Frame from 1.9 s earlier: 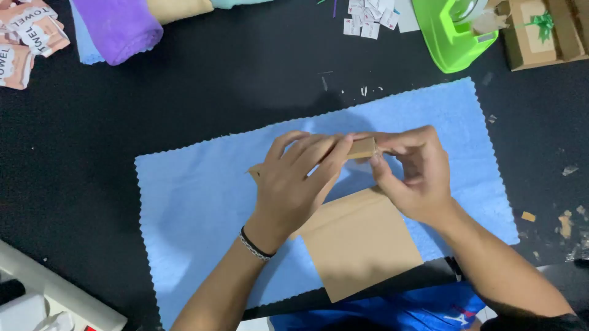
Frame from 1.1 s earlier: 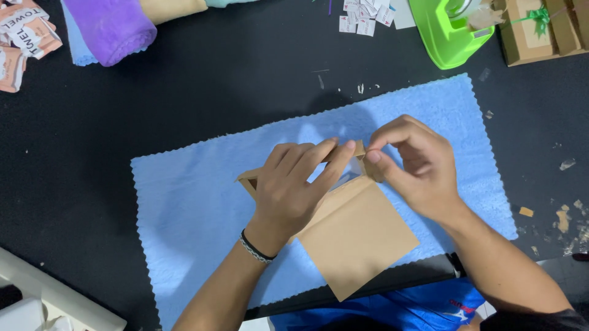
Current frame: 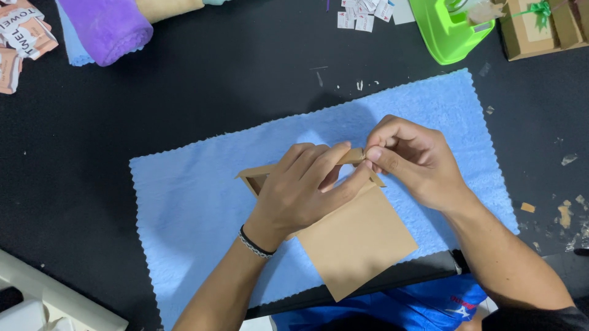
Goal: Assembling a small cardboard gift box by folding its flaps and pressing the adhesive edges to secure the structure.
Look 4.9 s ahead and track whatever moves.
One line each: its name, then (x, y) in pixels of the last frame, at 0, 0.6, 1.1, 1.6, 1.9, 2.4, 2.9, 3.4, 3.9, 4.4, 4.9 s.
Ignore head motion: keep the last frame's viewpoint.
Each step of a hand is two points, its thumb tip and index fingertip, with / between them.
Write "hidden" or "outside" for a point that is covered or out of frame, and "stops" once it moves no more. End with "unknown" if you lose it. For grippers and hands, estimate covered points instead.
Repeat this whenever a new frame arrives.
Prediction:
small adhesive backing strip: hidden (360, 148) (393, 121) hidden hidden hidden hidden hidden hidden hidden hidden
left hand: (321, 156)/(374, 159) (326, 153)/(372, 153) (329, 142)/(349, 130) (321, 136)/(330, 118) (316, 136)/(330, 118) (313, 136)/(323, 119) (314, 137)/(324, 118) (317, 136)/(322, 115) (317, 137)/(322, 115) (318, 137)/(321, 116) (296, 123)/(299, 123)
right hand: (369, 153)/(365, 153) (371, 144)/(368, 145) (395, 117)/(397, 122) (423, 113)/(413, 99) (462, 156)/(449, 161) (517, 229)/(501, 214) (507, 190)/(492, 177) outside/(503, 2) (469, 13)/(476, 11) outside (333, 136)/(325, 99)

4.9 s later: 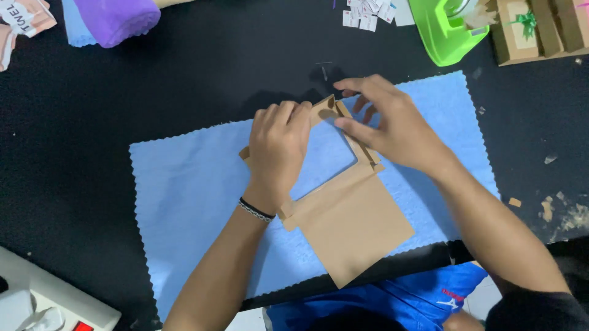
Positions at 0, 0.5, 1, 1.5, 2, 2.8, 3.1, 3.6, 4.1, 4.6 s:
brown cardboard gift box with clear window: (329, 188) (352, 189) (353, 182) (351, 187) (349, 195) (348, 192) stops
left hand: (306, 110)/(309, 109) (313, 122)/(299, 112) (295, 113)/(304, 112) (300, 118)/(311, 115) (310, 121)/(310, 140) (317, 132)/(318, 126) (327, 141)/(322, 127) (316, 130)/(310, 140) (310, 126)/(312, 132) (288, 134)/(307, 120)
right hand: (342, 123)/(336, 86) (394, 103)/(379, 94) (392, 108)/(391, 107) (381, 114)/(372, 107) (365, 123)/(358, 112) (356, 117)/(353, 113) (340, 135)/(328, 119) (363, 125)/(349, 114) (388, 122)/(380, 126) (381, 115)/(377, 104)

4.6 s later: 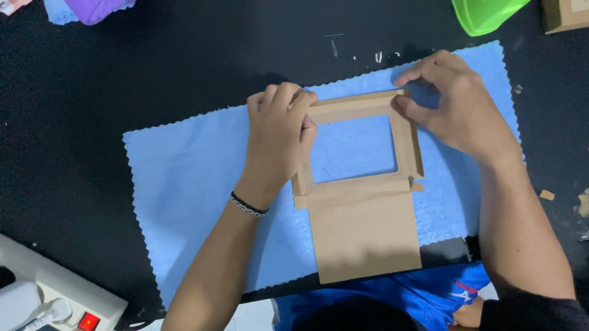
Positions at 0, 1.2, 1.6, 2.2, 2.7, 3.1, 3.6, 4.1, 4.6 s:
left hand: (293, 121)/(314, 105) (273, 119)/(310, 114) (297, 132)/(303, 131) (315, 154)/(318, 134) (302, 137)/(307, 134) (303, 136)/(298, 146) (295, 130)/(298, 138) (304, 125)/(305, 110) (300, 115)/(296, 116)
right hand: (399, 98)/(395, 85) (400, 111)/(398, 104) (404, 121)/(393, 109) (323, 160)/(332, 113) (391, 117)/(390, 114) (326, 152)/(318, 122) (400, 133)/(383, 114) (377, 117)/(374, 110) (389, 114)/(386, 102)

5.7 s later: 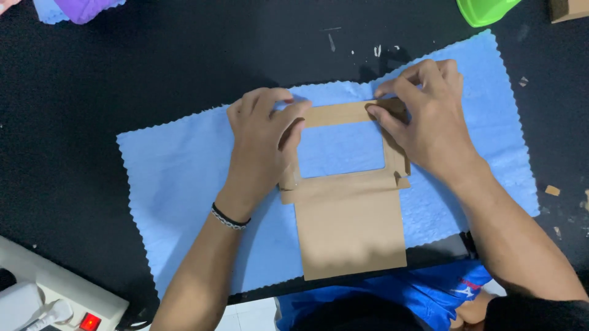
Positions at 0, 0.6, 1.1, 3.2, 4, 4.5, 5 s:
brown cardboard gift box with clear window: (345, 185) (346, 185) (341, 186) (333, 196) (331, 198) (328, 187) (327, 190)
left hand: (294, 121)/(307, 110) (299, 124)/(308, 111) (273, 131)/(275, 123) (271, 134)/(282, 124) (289, 132)/(288, 119) (272, 117)/(288, 120) (275, 114)/(287, 126)
right hand: (371, 107)/(379, 92) (368, 112)/(368, 100) (394, 120)/(387, 120) unknown

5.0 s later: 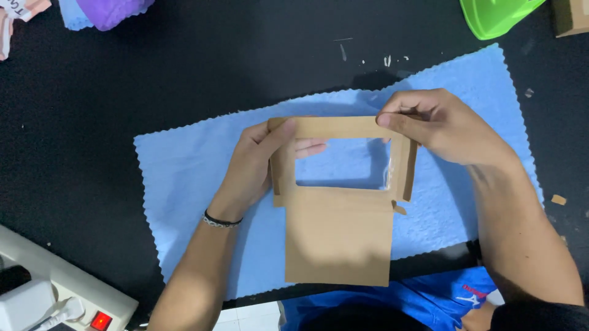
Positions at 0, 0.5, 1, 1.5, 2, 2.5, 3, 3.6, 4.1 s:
brown cardboard gift box with clear window: (341, 196) (336, 196) (332, 199) (333, 200) (342, 190) (350, 188) (349, 190) stops
left hand: (294, 121)/(304, 133) (287, 117)/(313, 124) (296, 122)/(320, 123) (299, 123)/(320, 128) (294, 122)/(317, 128) (302, 132)/(320, 133) (302, 129)/(319, 122) (304, 126)/(323, 125) (307, 131)/(324, 128)
right hand: (379, 118)/(382, 137) (378, 123)/(400, 142) (380, 137)/(419, 149) (381, 135)/(391, 144) (380, 114)/(386, 123) (383, 104)/(383, 113) (376, 106)/(373, 112) (367, 113)/(367, 122) (367, 113)/(364, 119)

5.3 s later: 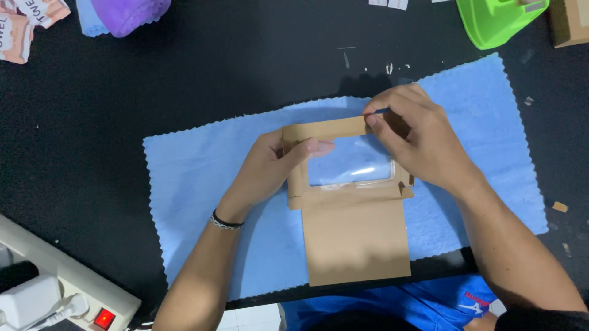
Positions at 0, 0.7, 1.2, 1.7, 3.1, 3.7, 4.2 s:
left hand: (315, 141)/(326, 135) (314, 141)/(328, 137) (315, 142)/(331, 140) (314, 142)/(329, 138) (313, 137)/(323, 151) (305, 129)/(328, 137) (304, 129)/(321, 152)

